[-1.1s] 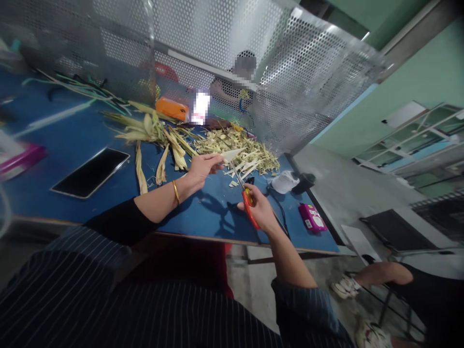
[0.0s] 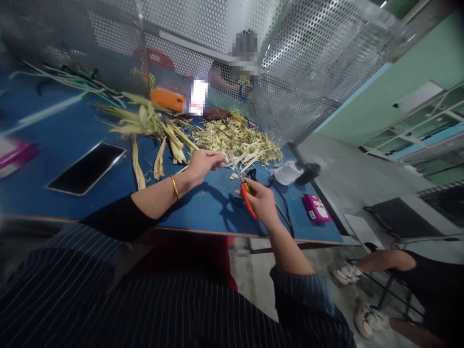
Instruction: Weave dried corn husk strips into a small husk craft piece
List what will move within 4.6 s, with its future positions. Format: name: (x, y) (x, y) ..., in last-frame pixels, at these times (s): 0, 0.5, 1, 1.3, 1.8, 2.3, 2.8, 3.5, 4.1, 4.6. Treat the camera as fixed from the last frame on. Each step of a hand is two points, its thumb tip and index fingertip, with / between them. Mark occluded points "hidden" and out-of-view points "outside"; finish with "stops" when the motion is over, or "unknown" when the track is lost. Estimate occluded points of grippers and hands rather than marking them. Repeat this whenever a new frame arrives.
scissors with red and yellow handles: (246, 193) (233, 200) (238, 203) (238, 203) (238, 203) (235, 200) (250, 196) (248, 197) (236, 195) (238, 200)
corn husk strip craft piece: (225, 158) (225, 157) (231, 162) (233, 163) (233, 173) (229, 165) (228, 157) (229, 160) (226, 153) (227, 163)
left hand: (225, 156)/(225, 157) (225, 152)/(223, 155) (232, 161)/(230, 162) (233, 161)/(230, 161) (234, 174)/(233, 175) (231, 166)/(228, 166) (227, 159)/(226, 156) (230, 163)/(228, 161) (225, 156)/(224, 154) (229, 162)/(227, 165)
right hand: (239, 190)/(240, 181) (236, 204)/(237, 195) (231, 164)/(232, 166) (235, 164)/(236, 167) (234, 174)/(236, 177) (248, 212)/(240, 197) (239, 207)/(245, 185) (237, 199)/(238, 186) (234, 198)/(240, 187) (262, 171)/(259, 168)

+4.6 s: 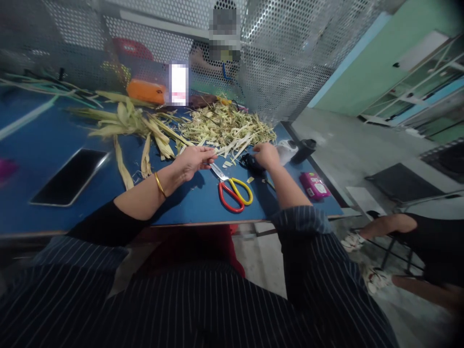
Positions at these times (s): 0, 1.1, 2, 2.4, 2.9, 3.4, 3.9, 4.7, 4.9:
scissors with red and yellow handles: (231, 189) (228, 188) (264, 183) (256, 177) (251, 177) (236, 195) stops
white thread spool: (285, 152) (265, 150) (265, 150) (265, 150) (265, 150) (265, 150) (268, 151) stops
left hand: (217, 151)/(215, 154) (214, 158)/(215, 161) (211, 154)/(211, 155) (211, 153)/(210, 154) (213, 155)/(212, 156) (214, 157)/(214, 158) (218, 158)/(215, 159) (212, 159)/(210, 159) (198, 154)/(196, 155)
right hand: (255, 155)/(252, 153) (231, 191)/(235, 179) (260, 172)/(253, 179) (253, 163)/(247, 176) (242, 166)/(244, 176) (246, 163)/(262, 161) (266, 153)/(270, 140) (211, 161)/(213, 164) (220, 157)/(221, 162)

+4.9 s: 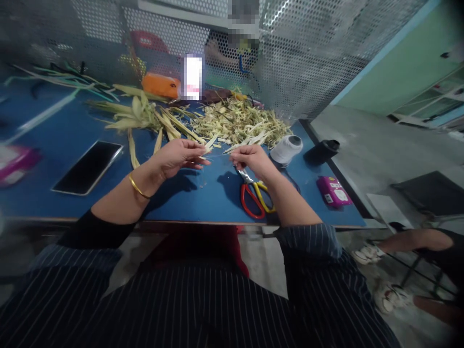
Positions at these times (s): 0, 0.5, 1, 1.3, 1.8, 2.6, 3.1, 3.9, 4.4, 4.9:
corn husk strip craft piece: (228, 151) (207, 143) (202, 148) (214, 142) (197, 144) (204, 150) (203, 150) (205, 151) stops
left hand: (209, 151)/(207, 152) (201, 145)/(198, 145) (197, 141)/(198, 145) (193, 152)/(187, 151) (192, 140)/(193, 137) (200, 142)/(203, 144) (205, 149)/(205, 153) (210, 148)/(208, 152) (210, 149)/(210, 152) (212, 155)/(215, 154)
right hand: (231, 155)/(232, 160) (212, 143)/(212, 144) (205, 145)/(208, 149) (216, 138)/(218, 145) (217, 137)/(217, 141) (210, 151)/(215, 155) (210, 153)/(214, 157) (209, 149)/(210, 153) (208, 149)/(212, 151) (210, 148)/(215, 153)

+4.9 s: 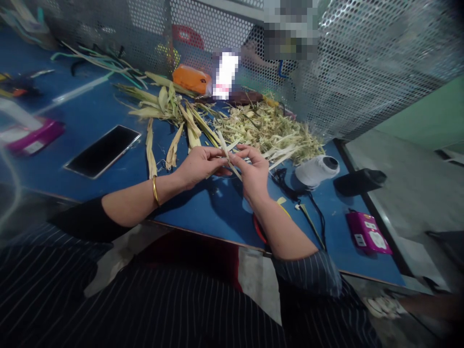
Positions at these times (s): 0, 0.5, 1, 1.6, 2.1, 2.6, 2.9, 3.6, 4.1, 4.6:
corn husk strip craft piece: (227, 157) (223, 154) (221, 160) (227, 156) (235, 152) (230, 155) (229, 156) (228, 159) (214, 142) (217, 154)
left hand: (232, 162)/(235, 160) (224, 153)/(224, 155) (225, 157)/(224, 159) (227, 165)/(226, 169) (232, 150)/(232, 153) (234, 159)/(227, 158) (233, 160)/(226, 158) (229, 160)/(226, 164) (214, 142)/(211, 144) (220, 149)/(216, 152)
right hand: (231, 154)/(235, 160) (243, 152)/(237, 146) (230, 162)/(223, 164) (227, 160)/(231, 159) (239, 148)/(248, 144) (230, 151)/(243, 149) (232, 152)/(242, 152) (231, 153)/(239, 146) (289, 142)/(285, 140) (244, 172)/(241, 172)

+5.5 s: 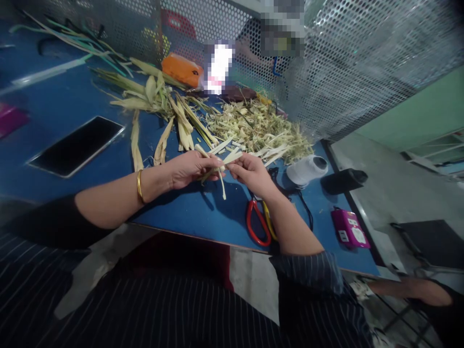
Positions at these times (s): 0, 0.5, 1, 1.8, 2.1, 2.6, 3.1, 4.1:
corn husk strip craft piece: (221, 166) (217, 163) (223, 171) (220, 177) (224, 182) (219, 159) (215, 159) (223, 173)
left hand: (227, 164)/(223, 167) (225, 160)/(218, 161) (230, 170)/(226, 172) (228, 178)/(223, 178) (231, 185)/(229, 181) (226, 160)/(221, 158) (221, 158)/(218, 158) (229, 177)/(229, 173)
right hand: (226, 164)/(230, 169) (229, 167)/(232, 170) (232, 164)/(232, 168) (230, 168)/(228, 174) (227, 170)/(232, 175) (224, 168)/(228, 174) (224, 174)/(222, 181) (225, 169)/(230, 176)

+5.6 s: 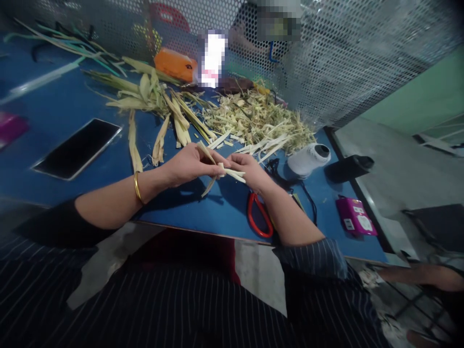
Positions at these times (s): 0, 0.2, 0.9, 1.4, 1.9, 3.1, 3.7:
corn husk strip craft piece: (221, 169) (215, 152) (213, 152) (216, 155) (207, 143) (213, 161) (216, 171)
left hand: (226, 172)/(227, 166) (219, 152)/(217, 151) (219, 152)/(215, 151) (223, 153)/(218, 152) (213, 141)/(208, 140) (221, 155)/(217, 153) (222, 172)/(220, 173)
right hand: (222, 162)/(227, 169) (222, 161)/(226, 169) (226, 158)/(225, 169) (228, 150)/(236, 157) (221, 164)/(225, 173) (214, 166)/(211, 167) (227, 157)/(227, 169)

